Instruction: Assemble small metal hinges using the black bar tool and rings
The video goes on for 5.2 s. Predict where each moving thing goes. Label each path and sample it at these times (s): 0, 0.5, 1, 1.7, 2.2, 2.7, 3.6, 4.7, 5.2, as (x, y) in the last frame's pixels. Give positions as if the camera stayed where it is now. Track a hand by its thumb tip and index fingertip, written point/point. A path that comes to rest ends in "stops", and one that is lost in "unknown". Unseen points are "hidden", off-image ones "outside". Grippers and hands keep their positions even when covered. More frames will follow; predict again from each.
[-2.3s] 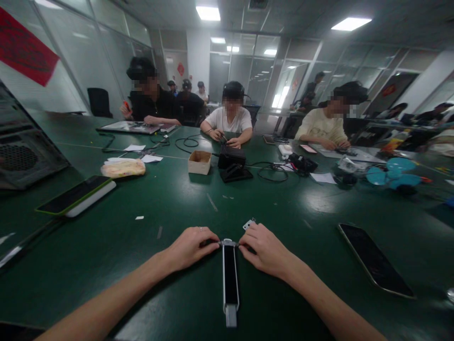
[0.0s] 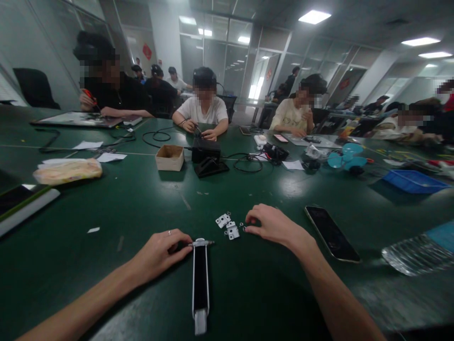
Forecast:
small metal hinge plate: (233, 231) (233, 231) (233, 231) (231, 231) (243, 207) (239, 212) stops
right hand: (247, 228)/(247, 226) (248, 227)/(247, 230) (251, 228)/(249, 230) (240, 239)/(232, 237) (248, 211)/(243, 210) (260, 199)/(260, 190) (217, 238)/(212, 238) (247, 225)/(244, 226) (248, 226)/(245, 228)

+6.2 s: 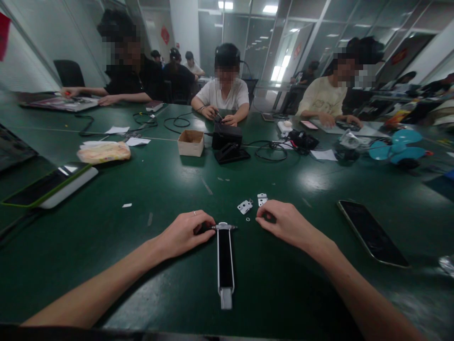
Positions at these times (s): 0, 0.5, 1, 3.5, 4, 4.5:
small metal hinge plate: (245, 207) (245, 207) (245, 207) (227, 217) (198, 229) (201, 228)
right hand: (259, 220)/(258, 220) (245, 227)/(238, 225) (239, 231)/(234, 228) (243, 222)/(233, 221) (234, 234)/(226, 229) (237, 230)/(232, 228)

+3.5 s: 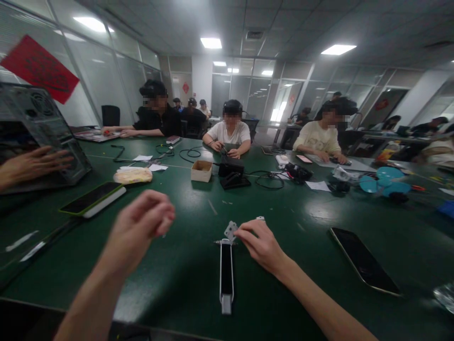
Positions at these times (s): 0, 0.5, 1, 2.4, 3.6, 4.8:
small metal hinge plate: (231, 230) (206, 241) (208, 242) (212, 244) (213, 244) (213, 247)
small metal hinge plate: (260, 219) (260, 219) (260, 219) (260, 219) (246, 245) (242, 251)
right hand: (243, 235)/(235, 234) (235, 244)/(230, 240) (239, 245)/(234, 244) (270, 218)/(269, 208) (240, 242)/(240, 241) (238, 256)/(233, 246)

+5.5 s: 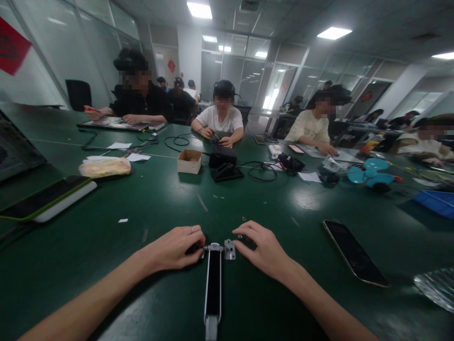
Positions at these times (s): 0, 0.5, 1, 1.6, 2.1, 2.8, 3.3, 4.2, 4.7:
black bar tool with silver frame: (214, 287) (213, 286) (213, 287) (213, 286) (213, 282) (213, 286) (223, 284) stops
left hand: (199, 250)/(202, 250) (199, 250)/(201, 250) (199, 250)/(202, 249) (198, 250)/(201, 250) (199, 249)/(201, 250) (200, 249)/(201, 250) (206, 249)/(207, 249) (205, 243)/(207, 243) (205, 248)/(208, 246)
right hand: (237, 243)/(232, 235) (256, 228)/(251, 227) (257, 232)/(252, 232) (257, 237)/(254, 239) (256, 233)/(253, 236) (259, 228)/(256, 229) (256, 229)/(250, 228) (248, 234)/(242, 234) (258, 229)/(253, 227)

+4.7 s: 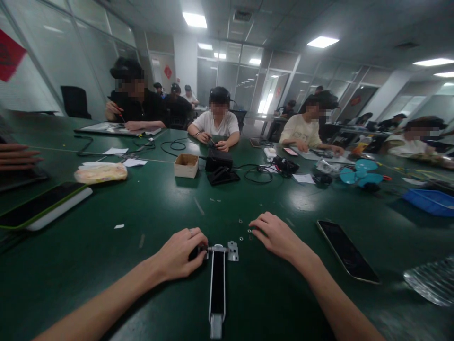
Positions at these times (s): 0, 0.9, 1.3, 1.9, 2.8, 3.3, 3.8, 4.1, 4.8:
small dark metal ring: (240, 222) (240, 222) (240, 222) (240, 222) (240, 222) (226, 226) (204, 235) (201, 233) (201, 242)
left hand: (202, 252)/(206, 249) (201, 254)/(208, 250) (203, 251)/(206, 251) (202, 251)/(206, 252) (200, 250)/(203, 248) (201, 243)/(201, 239) (203, 243)/(202, 240) (201, 240)/(203, 237) (200, 245)/(202, 243)
right hand: (254, 232)/(249, 230) (250, 243)/(246, 243) (235, 254)/(230, 253) (232, 253)/(228, 252) (244, 221)/(240, 218) (228, 228)/(227, 228) (205, 239)/(203, 238) (202, 236)/(202, 236) (213, 235)/(211, 236)

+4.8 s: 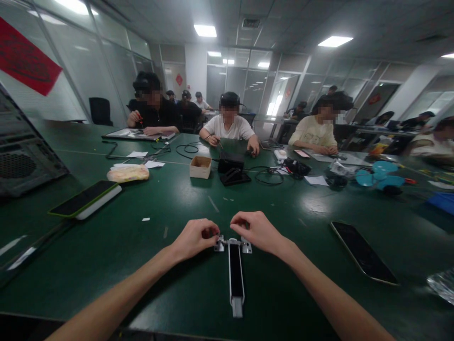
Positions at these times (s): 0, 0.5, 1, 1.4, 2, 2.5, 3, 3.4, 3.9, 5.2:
left hand: (218, 237)/(218, 236) (219, 245)/(221, 243) (220, 244)/(222, 244) (220, 244)/(224, 242) (221, 245)/(225, 241) (220, 245)/(227, 239) (219, 243)/(225, 237) (219, 242)/(224, 237) (228, 239)/(231, 238) (220, 245)/(222, 244)
right hand: (229, 227)/(227, 228) (249, 245)/(248, 246) (247, 246)/(244, 245) (248, 246)/(244, 246) (247, 246)/(245, 246) (252, 241)/(249, 240) (259, 236)/(254, 232) (259, 233)/(255, 232) (242, 239)/(233, 235) (249, 247)/(245, 247)

